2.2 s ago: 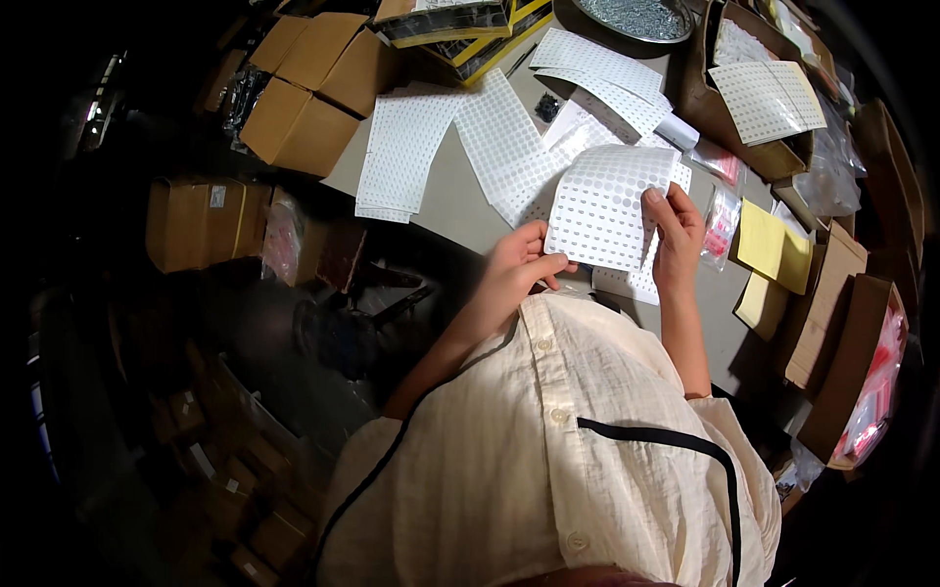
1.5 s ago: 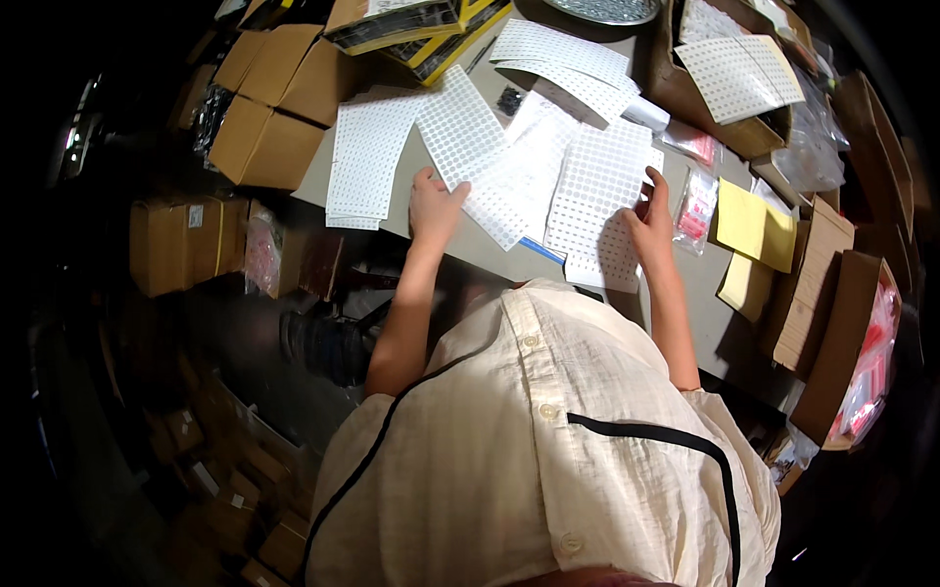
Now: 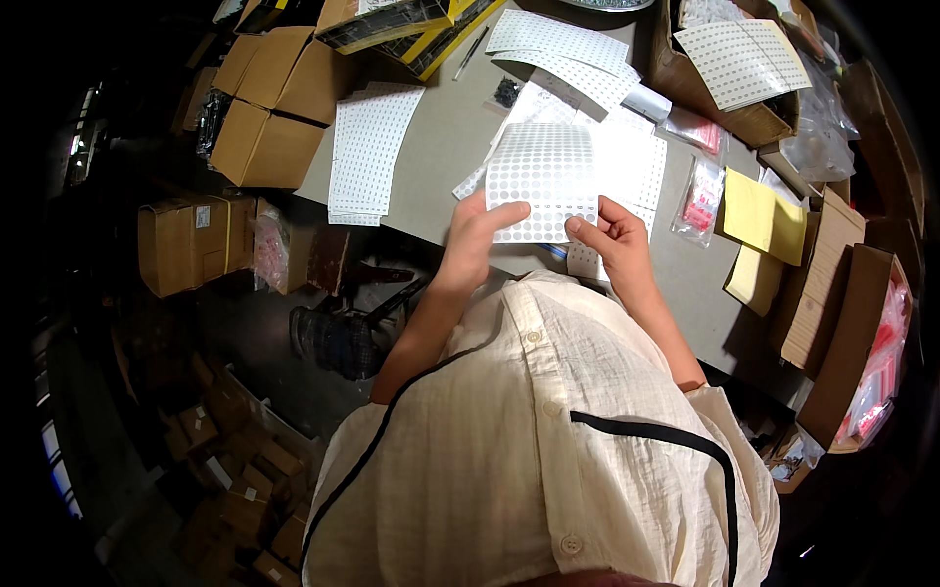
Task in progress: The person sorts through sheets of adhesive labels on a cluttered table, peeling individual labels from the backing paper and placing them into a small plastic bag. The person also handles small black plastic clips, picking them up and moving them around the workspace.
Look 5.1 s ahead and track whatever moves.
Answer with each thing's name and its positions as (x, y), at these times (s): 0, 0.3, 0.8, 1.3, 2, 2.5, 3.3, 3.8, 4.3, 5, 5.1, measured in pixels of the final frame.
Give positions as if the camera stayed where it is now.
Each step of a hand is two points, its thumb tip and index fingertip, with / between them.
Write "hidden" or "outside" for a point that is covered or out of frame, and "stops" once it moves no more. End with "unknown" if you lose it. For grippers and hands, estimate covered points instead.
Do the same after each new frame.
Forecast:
glossy sheet of round gray stickers: (542, 176) (547, 173) (541, 170) (548, 168) (545, 169) (538, 169) (541, 166) (489, 176) (476, 157) (553, 159) (561, 156)
left hand: (524, 207)/(532, 186) (535, 210)/(534, 175) (539, 204)/(530, 168) (548, 212)/(533, 169) (542, 213)/(527, 172) (537, 210)/(523, 170) (536, 198)/(543, 178) (500, 209)/(519, 199) (480, 178)/(500, 173) (555, 180)/(568, 183) (561, 178)/(573, 181)
right hand: (573, 223)/(567, 205) (566, 229)/(559, 209) (561, 225)/(563, 187) (563, 219)/(575, 176) (576, 222)/(580, 182) (584, 219)/(585, 183) (589, 205)/(608, 179) (541, 226)/(535, 206) (529, 188)/(525, 175) (590, 197)/(596, 189) (595, 193)/(603, 185)

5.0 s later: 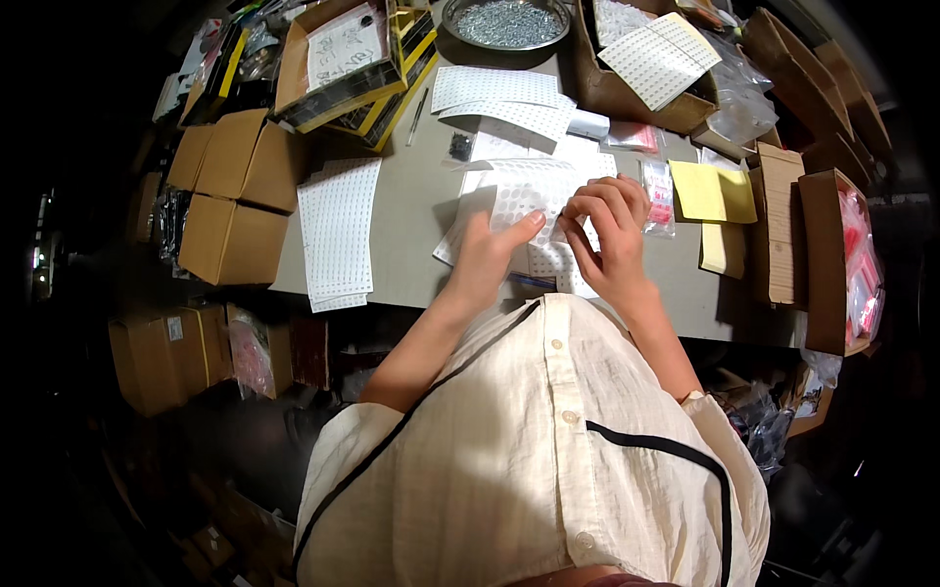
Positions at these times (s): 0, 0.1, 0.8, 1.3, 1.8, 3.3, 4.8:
glossy sheet of round gray stickers: (529, 195) (535, 191) (531, 176) (527, 180) (526, 187) (532, 190) (516, 167)
left hand: (538, 213)/(548, 214) (543, 210)/(551, 211) (543, 199)/(552, 202) (531, 201)/(537, 189) (532, 215)/(540, 197) (524, 211)/(540, 195) (553, 208)/(551, 201)
right hand: (569, 221)/(575, 211) (573, 216)/(580, 206) (553, 250)/(556, 237) (568, 213)/(580, 203) (577, 218)/(586, 209) (583, 228)/(592, 211) (512, 296)/(496, 273)

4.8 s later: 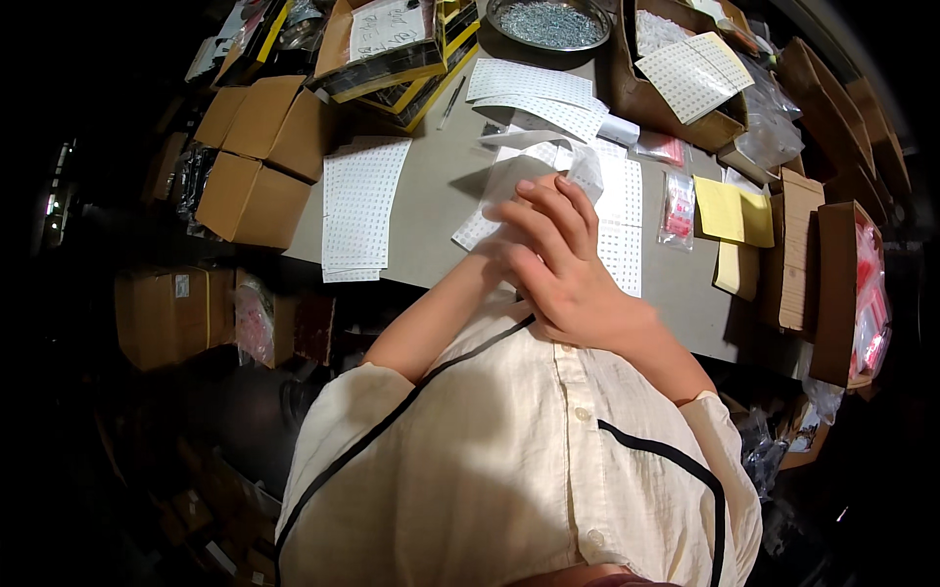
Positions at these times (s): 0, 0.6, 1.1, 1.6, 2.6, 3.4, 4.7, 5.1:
glossy sheet of round gray stickers: (546, 160) (559, 175) (557, 188) (481, 240) (461, 221) (470, 222) (503, 212) (496, 213)
left hand: (578, 205)/(576, 198) (553, 187)/(568, 180) (534, 203)/(550, 186) (454, 280)/(472, 234) (461, 239)/(469, 228) (479, 249)/(487, 238) (513, 237)/(513, 213) (500, 241)/(505, 228)
right hand: (530, 281)/(517, 255) (627, 208)/(637, 192) (612, 221)/(615, 205) (534, 253)/(533, 239) (609, 285)/(611, 238) (603, 280)/(597, 232) (608, 281)/(593, 230) (606, 281)/(623, 234)

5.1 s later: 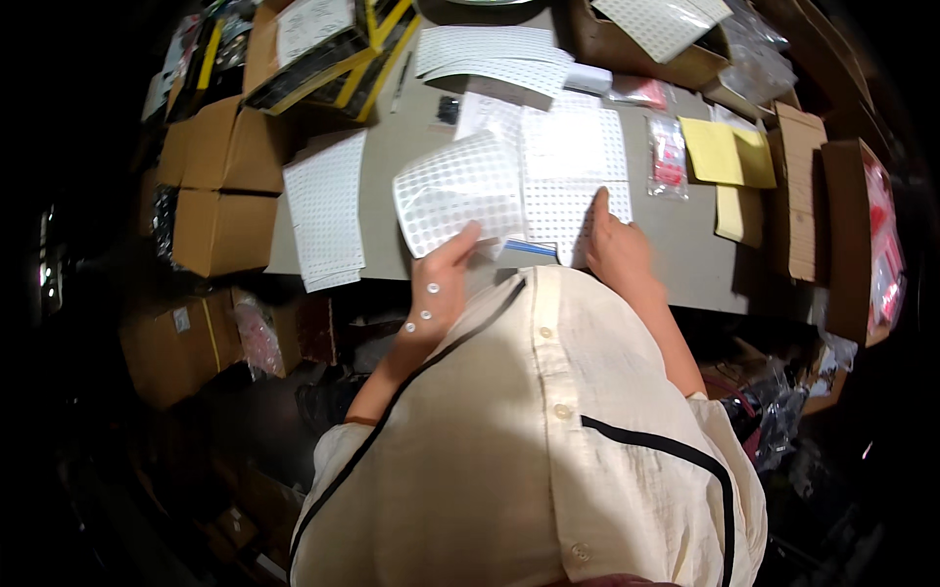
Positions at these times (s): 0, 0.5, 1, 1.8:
right hand: (597, 242)/(608, 189) (592, 241)/(603, 190) (596, 248)/(594, 193) (587, 246)/(567, 192)

